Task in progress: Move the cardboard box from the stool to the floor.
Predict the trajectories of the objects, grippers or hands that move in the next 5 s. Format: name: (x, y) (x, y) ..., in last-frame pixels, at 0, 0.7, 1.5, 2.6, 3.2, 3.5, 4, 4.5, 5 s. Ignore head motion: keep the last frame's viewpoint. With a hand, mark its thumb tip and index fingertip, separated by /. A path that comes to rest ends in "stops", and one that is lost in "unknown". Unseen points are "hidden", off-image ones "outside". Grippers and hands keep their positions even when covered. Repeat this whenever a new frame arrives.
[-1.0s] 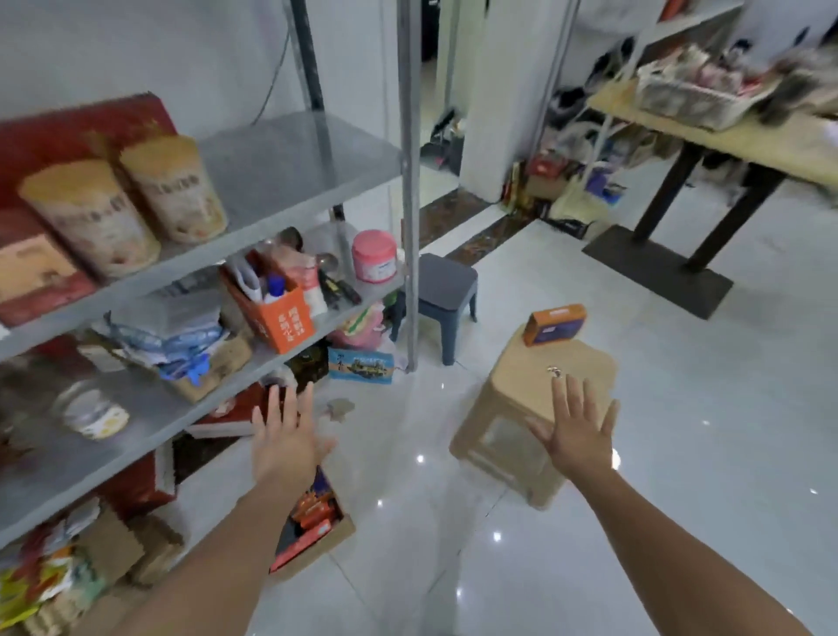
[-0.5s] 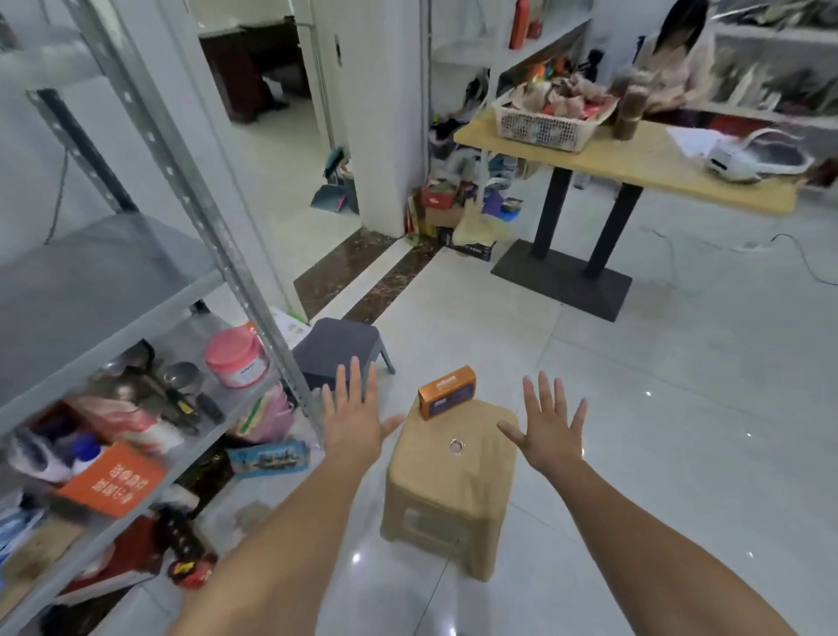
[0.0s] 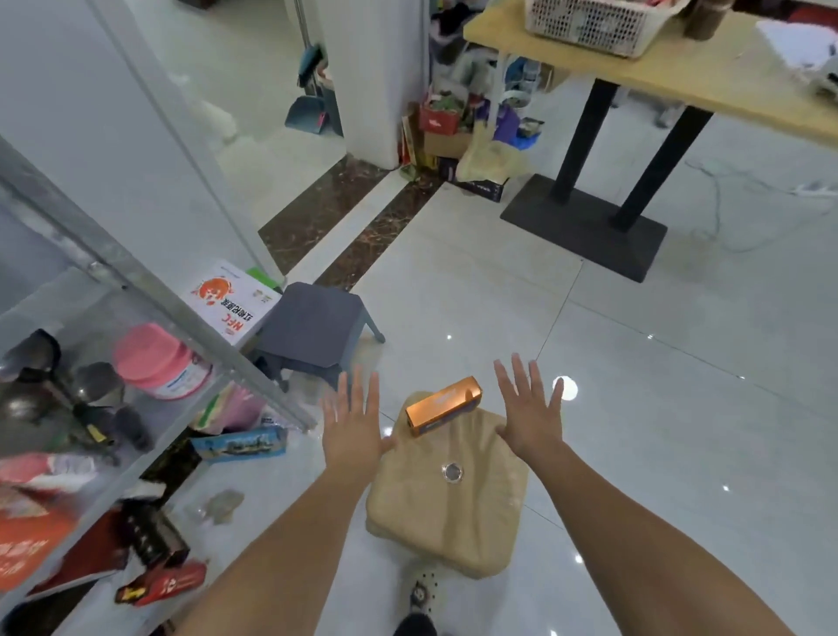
small orange and blue box: (444, 405) (437, 415) outside outside outside stops
left hand: (403, 423)/(371, 367) (416, 428)/(390, 386) outside outside outside outside outside outside outside
right hand: (503, 415)/(502, 357) (453, 401)/(457, 401) outside outside outside outside outside outside outside

